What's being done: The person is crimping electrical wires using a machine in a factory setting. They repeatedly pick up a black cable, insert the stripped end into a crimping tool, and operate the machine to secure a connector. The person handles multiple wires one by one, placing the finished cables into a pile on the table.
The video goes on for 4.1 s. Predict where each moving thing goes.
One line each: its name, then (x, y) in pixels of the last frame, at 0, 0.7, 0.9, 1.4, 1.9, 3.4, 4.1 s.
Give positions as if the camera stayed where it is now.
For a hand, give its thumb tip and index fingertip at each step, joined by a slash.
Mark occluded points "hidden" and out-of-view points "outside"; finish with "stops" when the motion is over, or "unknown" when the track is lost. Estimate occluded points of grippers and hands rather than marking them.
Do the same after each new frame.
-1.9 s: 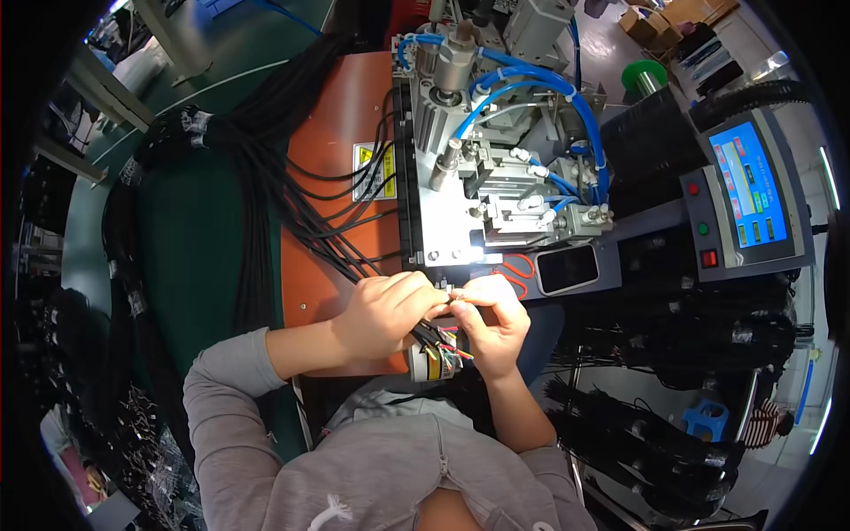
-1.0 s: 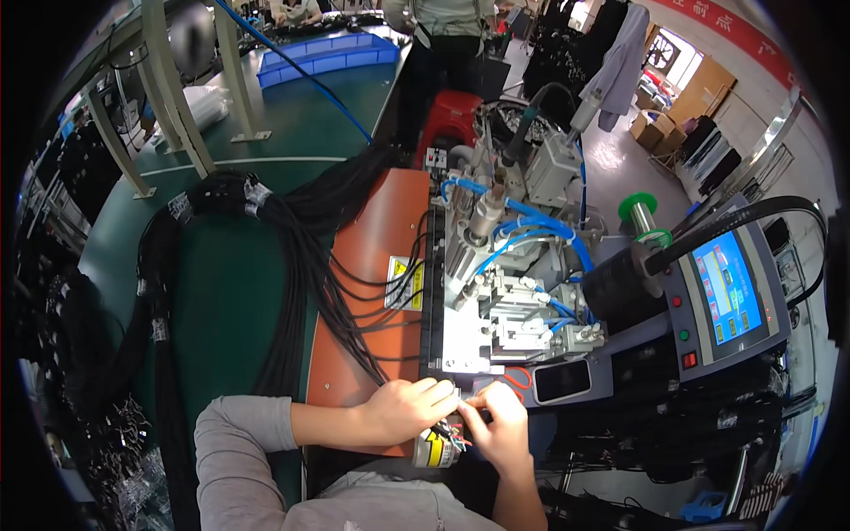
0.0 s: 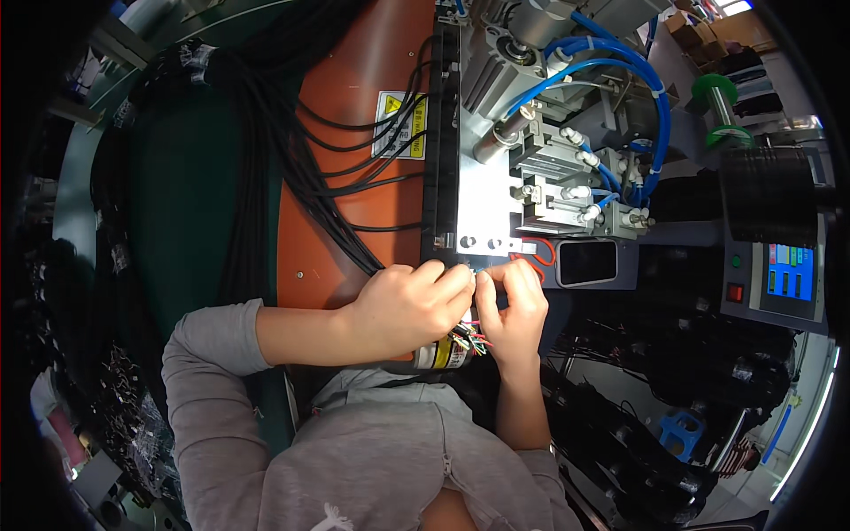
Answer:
bunch of black cables: (337, 228) (332, 215) (328, 219) (322, 213) stops
left hand: (440, 301)/(455, 283) (447, 291)/(451, 286) (433, 292)/(449, 276) (432, 293)/(436, 281) (447, 299)/(458, 284) stops
right hand: (482, 280)/(487, 283) (483, 272)/(484, 276) (475, 268)/(478, 273) (449, 317)/(447, 296) (471, 288)/(485, 288) (481, 276)/(491, 282) (479, 293)/(483, 292)

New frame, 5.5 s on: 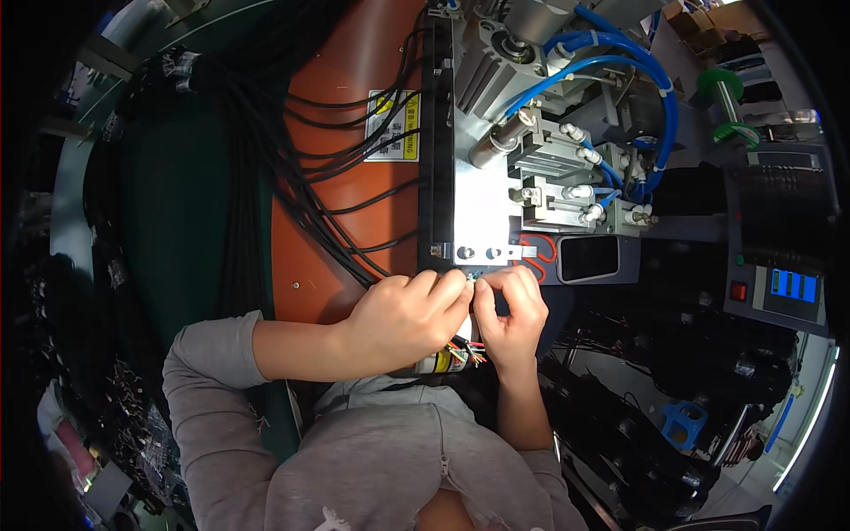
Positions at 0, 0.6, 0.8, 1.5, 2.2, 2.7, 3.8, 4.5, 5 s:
bunch of black cables: (332, 242) (319, 221) (316, 214) (319, 220) (311, 212) (328, 219) (315, 224) (311, 217) (320, 216)
left hand: (442, 305)/(464, 284) (439, 291)/(453, 279) (441, 292)/(461, 274) (412, 300)/(416, 292) (430, 294)/(438, 284) (455, 315)/(469, 298) (451, 300)/(452, 289) (456, 312)/(460, 294) (457, 305)/(459, 291)
right hand: (482, 283)/(486, 289) (470, 272)/(475, 265) (474, 275)/(480, 268) (477, 269)/(476, 270) (452, 319)/(455, 298) (665, 325)/(651, 299) (511, 307)/(521, 287) (474, 307)/(499, 298) (481, 291)/(499, 286)

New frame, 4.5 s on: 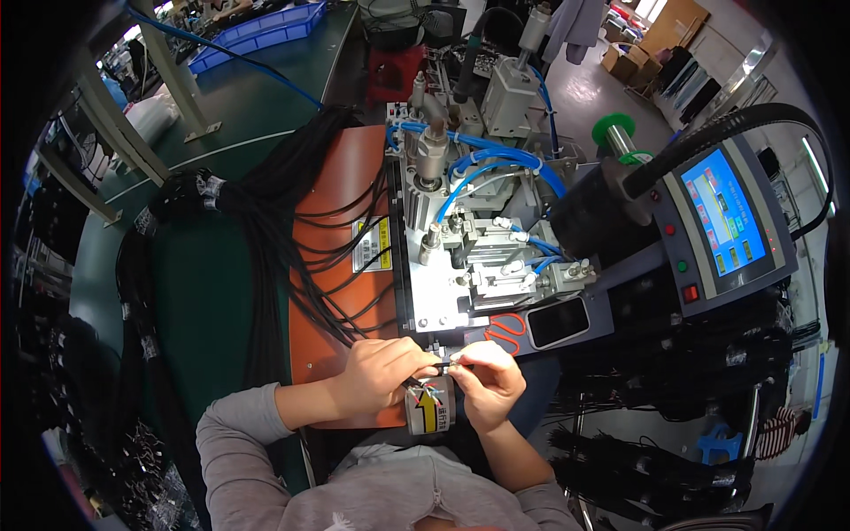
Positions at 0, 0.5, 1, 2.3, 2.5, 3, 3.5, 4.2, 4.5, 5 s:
bunch of black cables: (319, 312) (325, 311) (327, 327) (323, 325) (319, 321) (318, 322) (319, 320) (323, 325) (320, 321) (325, 333)
right hand: (445, 370)/(461, 358) (448, 356)/(459, 349) (465, 371)/(468, 369) (448, 351)/(450, 344) (450, 351)/(456, 347) (440, 388)/(437, 374) (444, 378)/(451, 366) (445, 367)/(448, 362) (446, 361)/(457, 357) (459, 369)/(463, 368)

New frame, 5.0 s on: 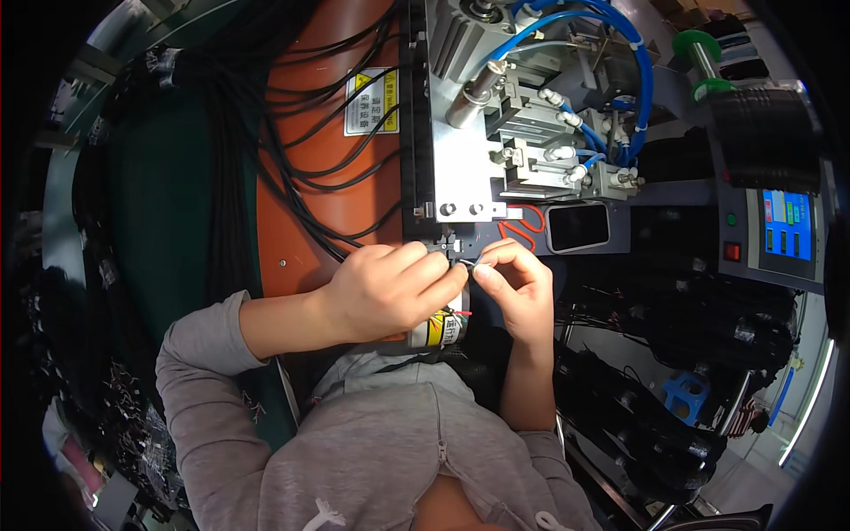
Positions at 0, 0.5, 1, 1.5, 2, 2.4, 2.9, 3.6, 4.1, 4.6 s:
bunch of black cables: (303, 219) (303, 225) (294, 206) (293, 210) (302, 194) (301, 190) (300, 205) (307, 217) (301, 205) (293, 205)
left hand: (434, 286)/(453, 270) (430, 274)/(451, 250) (427, 266)/(443, 250) (401, 268)/(404, 255) (438, 288)/(455, 258) (441, 278)/(440, 259) (428, 274)/(439, 257) (427, 273)/(453, 248) (429, 265)/(446, 246) (398, 261)/(405, 244)
right hand: (474, 269)/(479, 268) (468, 248)/(474, 251) (458, 243)/(465, 236) (475, 238)/(480, 235) (461, 277)/(474, 269) (449, 269)/(463, 254) (466, 270)/(479, 266) (467, 246)/(472, 249) (461, 243)/(463, 247) (436, 288)/(435, 272)

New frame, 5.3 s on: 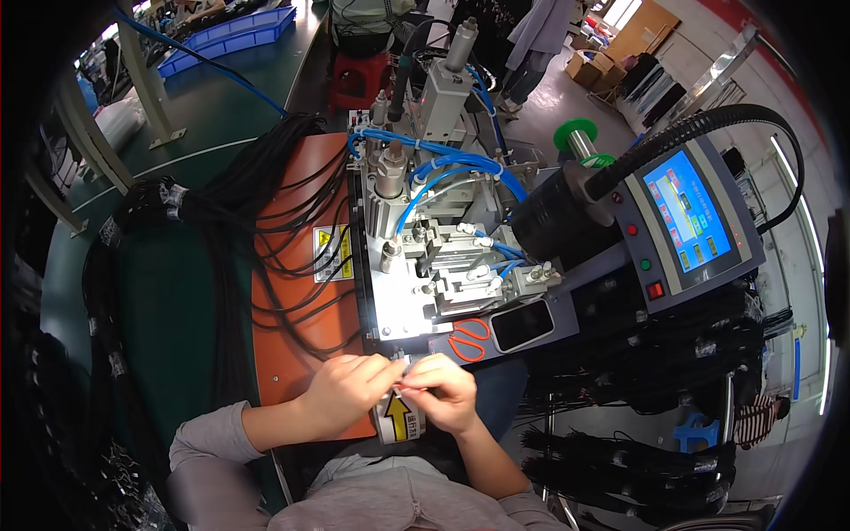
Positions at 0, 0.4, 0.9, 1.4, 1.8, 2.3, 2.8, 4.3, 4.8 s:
left hand: (386, 387)/(401, 363) (396, 389)/(406, 369) (399, 383)/(396, 371) (392, 389)/(408, 371) (390, 387)/(407, 363) (387, 375)/(396, 362) (373, 374)/(376, 362) (392, 380)/(394, 373) (392, 383)/(406, 362)
right hand: (401, 390)/(406, 381) (414, 386)/(422, 375) (413, 370)/(421, 363) (428, 374)/(429, 371) (421, 364)/(425, 365) (419, 356)/(421, 361) (385, 395)/(386, 380) (418, 378)/(423, 375) (421, 362)/(424, 364)

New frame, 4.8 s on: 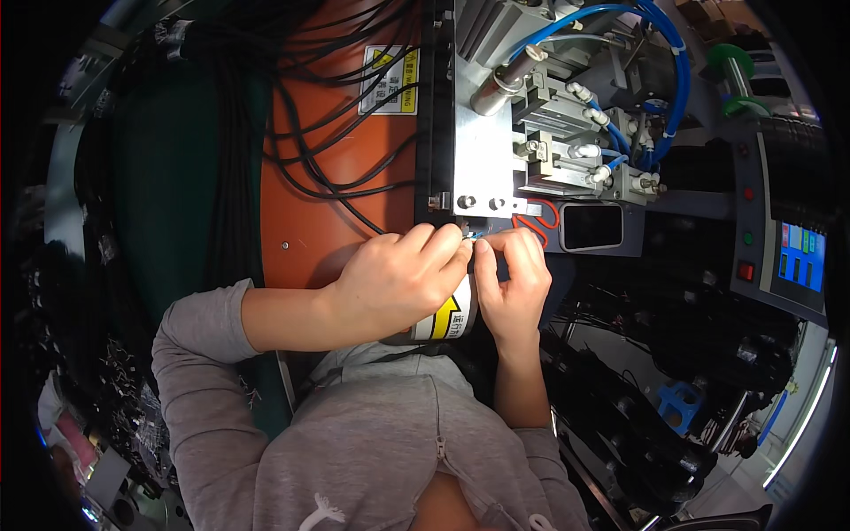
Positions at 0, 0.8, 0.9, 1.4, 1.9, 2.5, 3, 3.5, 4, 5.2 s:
bunch of black cables: (319, 179) (309, 183) (361, 113) stops
bunch of black cables: (235, 223) (235, 223) (235, 223) (186, 194) (357, 223) (351, 207) (354, 216) (347, 215) (349, 217) (338, 210)
left hand: (442, 264)/(466, 241) (420, 253)/(427, 241) (383, 244)/(389, 225) (181, 226)/(167, 191) (334, 250)/(346, 213) (416, 268)/(445, 252) (456, 280)/(464, 260) (447, 270)/(452, 260) (444, 269)/(473, 249) (426, 267)/(437, 254)
right hand: (482, 243)/(487, 247) (491, 226)/(488, 236) (514, 223)/(509, 232) (520, 252)/(517, 260) (353, 301)/(364, 218) (473, 290)/(475, 262) (482, 265)/(507, 254) (475, 261)/(496, 261) (490, 243)/(494, 240) (483, 294)/(488, 281)

